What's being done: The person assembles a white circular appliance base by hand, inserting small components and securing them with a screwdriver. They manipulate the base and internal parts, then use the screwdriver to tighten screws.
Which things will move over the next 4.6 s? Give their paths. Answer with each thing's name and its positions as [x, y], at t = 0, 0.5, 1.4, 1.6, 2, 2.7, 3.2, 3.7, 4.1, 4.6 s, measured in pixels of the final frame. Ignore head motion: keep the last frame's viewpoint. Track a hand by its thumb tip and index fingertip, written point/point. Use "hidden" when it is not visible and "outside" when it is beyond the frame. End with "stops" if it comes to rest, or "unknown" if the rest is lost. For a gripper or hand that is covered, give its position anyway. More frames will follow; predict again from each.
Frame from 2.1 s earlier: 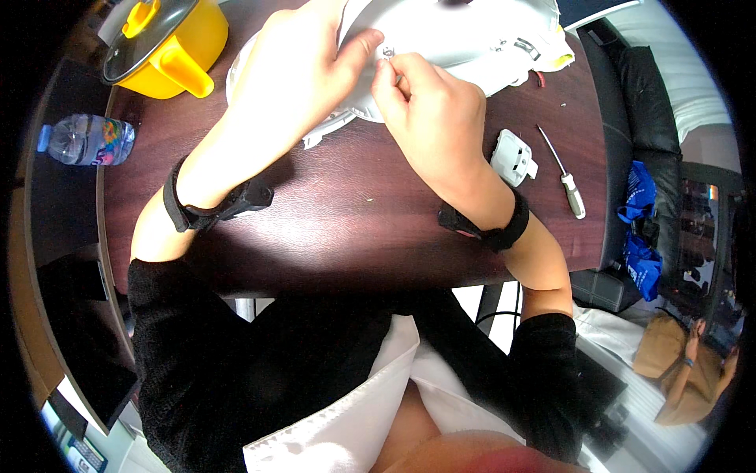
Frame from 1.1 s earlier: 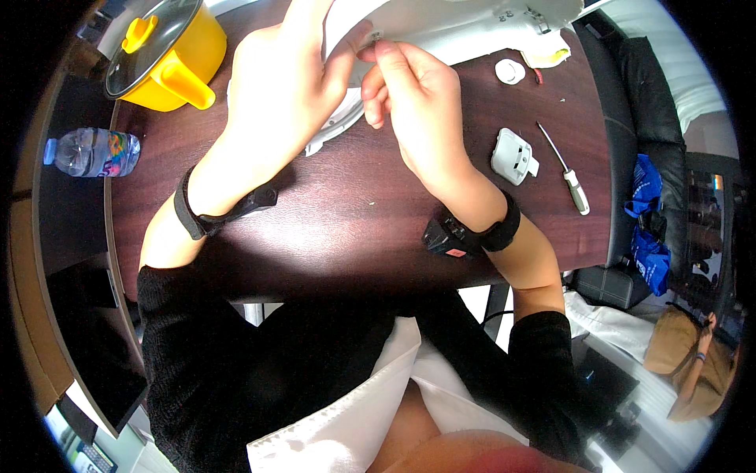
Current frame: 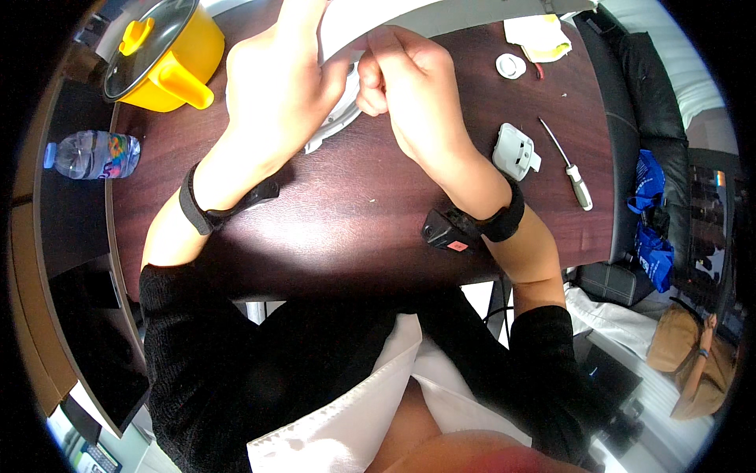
right hand: [365, 40]/[346, 56] [363, 35]/[371, 38] [358, 33]/[357, 53] [364, 32]/[335, 55] [359, 34]/[364, 47] [350, 37]/[360, 53] [352, 43]/[372, 59] [359, 44]/[378, 18] [359, 43]/[381, 45] [356, 44]/[376, 50]

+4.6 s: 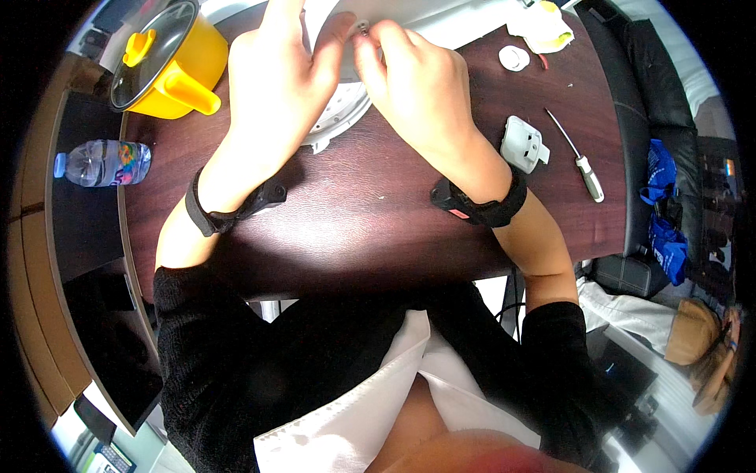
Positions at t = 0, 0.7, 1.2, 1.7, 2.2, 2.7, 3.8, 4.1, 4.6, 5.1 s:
white round plastic appliance cover: [422, 19] [420, 23] [421, 23] [421, 25] [417, 17] [418, 24] [443, 55] [436, 51] [407, 58] [449, 63]
gray and white screwdriver: [582, 162] [582, 162] [582, 162] [582, 162] [582, 162] [582, 162] [595, 152] [574, 141] [516, 128] [548, 132]
small metal screw: [364, 27] [366, 37] [367, 34] [365, 34] [364, 38] [363, 42] [397, 44] [401, 28] [395, 28] [459, 38]
left hand: [323, 30]/outside [333, 31]/outside [333, 34]/outside [333, 31]/outside [346, 22]/outside [347, 23]/outside [359, 37]/outside [364, 3]/outside [377, 22]/outside [414, 25]/outside
right hand: [355, 44]/[375, 48] [357, 51]/[376, 62] [359, 43]/[361, 63] [357, 49]/[372, 54] [357, 53]/[373, 62] [371, 33]/[356, 62] [590, 153]/[591, 150] [568, 149]/[569, 135] [506, 145]/[510, 120] [533, 144]/[539, 113]

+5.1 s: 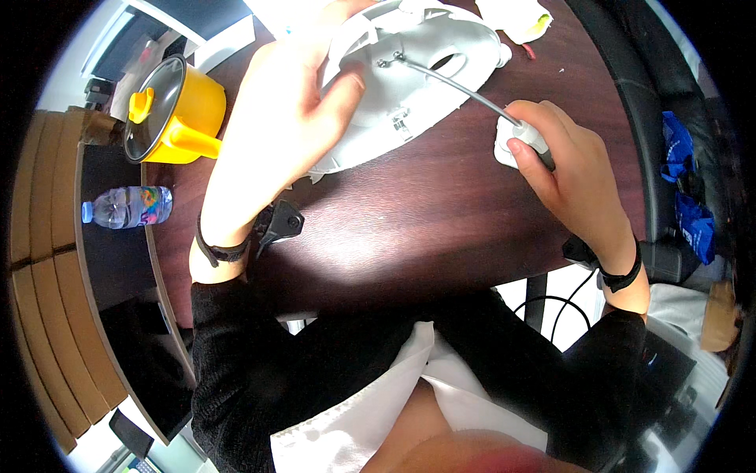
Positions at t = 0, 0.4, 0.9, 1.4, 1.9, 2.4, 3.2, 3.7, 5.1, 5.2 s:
white round plastic appliance cover: [396, 85] [423, 69] [442, 32] [431, 30] [424, 28] [425, 26] [429, 31] stops
gray and white screwdriver: [521, 128] [533, 127] [536, 87] [559, 83] [541, 77] [536, 80] [530, 85] [551, 72] [539, 86] [540, 86]
small metal screw: [399, 58] [425, 39] [452, 6] outside [441, 4] [443, 3] outside [443, 3] stops
left hand: [355, 57]/[386, 3] [354, 36]/outside outside outside outside outside outside outside outside outside
right hand: [511, 143]/[511, 110] [520, 135]/[519, 112] [532, 95]/[528, 83] [567, 108]/[556, 60] [548, 107]/[550, 70] [542, 106]/[546, 73] [535, 116]/[544, 87] [561, 104]/[567, 74] [542, 120]/[556, 92] [543, 119]/[557, 91]

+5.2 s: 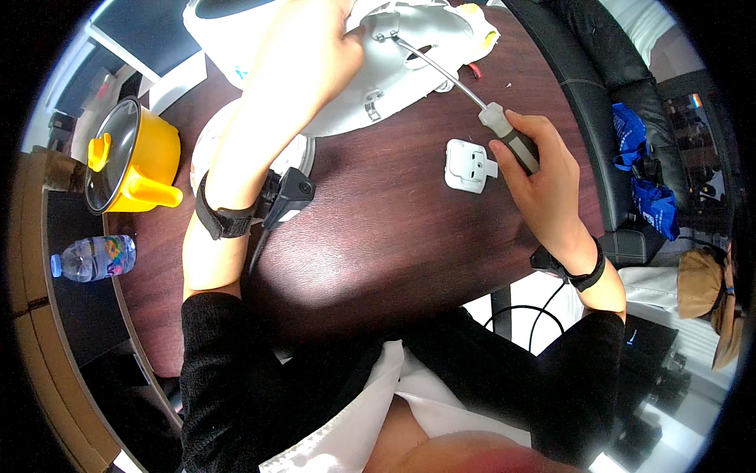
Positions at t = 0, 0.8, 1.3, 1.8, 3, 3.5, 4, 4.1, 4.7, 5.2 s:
white round plastic appliance cover: [378, 66] [385, 66] [389, 66] [377, 64] [380, 63] [386, 64] [379, 67] [378, 67] [467, 120] [418, 147]
gray and white screwdriver: [490, 112] [505, 96] [467, 132] [498, 95] [477, 117] [489, 107] [496, 95] [496, 97] [561, 91] [516, 77]
left hand: [339, 16]/[363, 9] [338, 19]/[360, 1] [345, 22]/[367, 7] [340, 14]/[363, 7] [347, 22]/[365, 8] [344, 19]/outside [326, 19]/outside [326, 19]/outside [422, 95]/[475, 63] [359, 186]/[398, 186]
right hand: [495, 144]/[507, 114] [512, 123]/[521, 95] [477, 155]/[473, 147] [505, 123]/[514, 100] [473, 142]/[493, 123] [491, 130]/[509, 112] [500, 117]/[515, 99] [501, 118]/[517, 100] [556, 92]/[533, 100] [501, 81]/[473, 90]

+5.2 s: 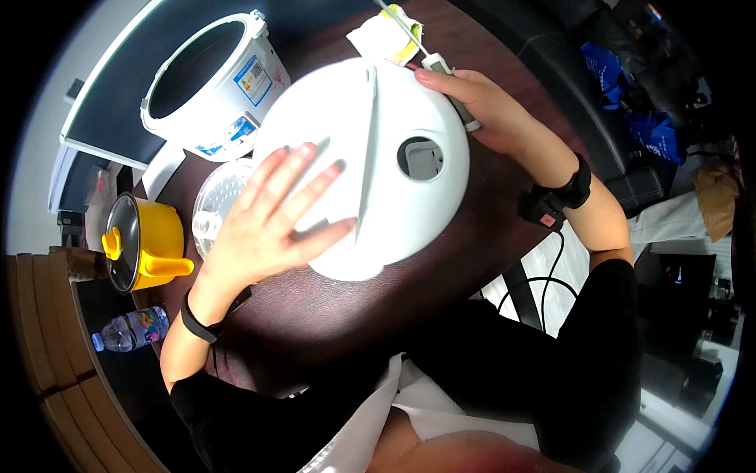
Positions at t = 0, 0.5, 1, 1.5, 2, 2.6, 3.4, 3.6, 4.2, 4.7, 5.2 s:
white round plastic appliance cover: [360, 168] [335, 151] [343, 204] [291, 148] [272, 143] [284, 152] [276, 114] stops
gray and white screwdriver: [433, 63] [478, 86] [402, 88] [409, 119] [436, 99] [401, 130] [378, 101] [379, 101] [377, 117] [367, 133] [385, 100]
small metal screw: hidden hidden hidden [280, 121] [273, 105] [284, 112] [271, 82] stops
left hand: [322, 219]/[346, 211] [306, 221]/[329, 253] [306, 239]/[306, 173] [235, 126]/[240, 113] [228, 103]/[223, 75] [244, 111]/[248, 77] [227, 94]/[236, 61] [228, 91]/[241, 60] [236, 100]/[252, 71] [231, 101]/[245, 61] [236, 102]/[249, 65]
right hand: [416, 75]/[402, 92] [427, 143]/[422, 92] [395, 101]/[388, 125] [403, 111]/[405, 133] [454, 128]/[448, 98] [427, 153]/[414, 119] [406, 124]/[379, 96] [405, 124]/[379, 95] [386, 136]/[390, 115] [382, 150]/[377, 133] [401, 122]/[390, 98]

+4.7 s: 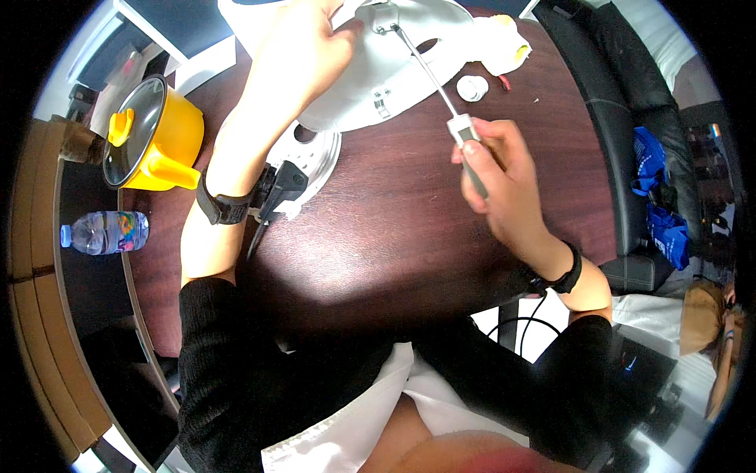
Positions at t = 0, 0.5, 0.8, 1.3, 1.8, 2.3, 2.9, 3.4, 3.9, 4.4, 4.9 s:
gray and white screwdriver: [459, 124] [496, 104] [500, 103] [498, 97] [517, 70] [482, 117] [501, 86] [481, 101] [449, 131] [490, 104] [500, 93]
left hand: [343, 21]/outside [344, 26]/outside [342, 23]/outside [347, 21]/outside [343, 24]/[381, 2] [351, 25]/[386, 3] [329, 29]/outside [348, 20]/outside [349, 23]/[378, 0] [345, 26]/outside [342, 24]/outside
right hand: [468, 147]/[467, 129] [500, 131]/[504, 106] [504, 131]/[507, 104] [505, 122]/[507, 99] [538, 97]/[527, 74] [489, 132]/[486, 119] [507, 111]/[519, 85] [480, 120]/[493, 116] [452, 144]/[439, 164] [491, 127]/[504, 106] [505, 116]/[516, 95]

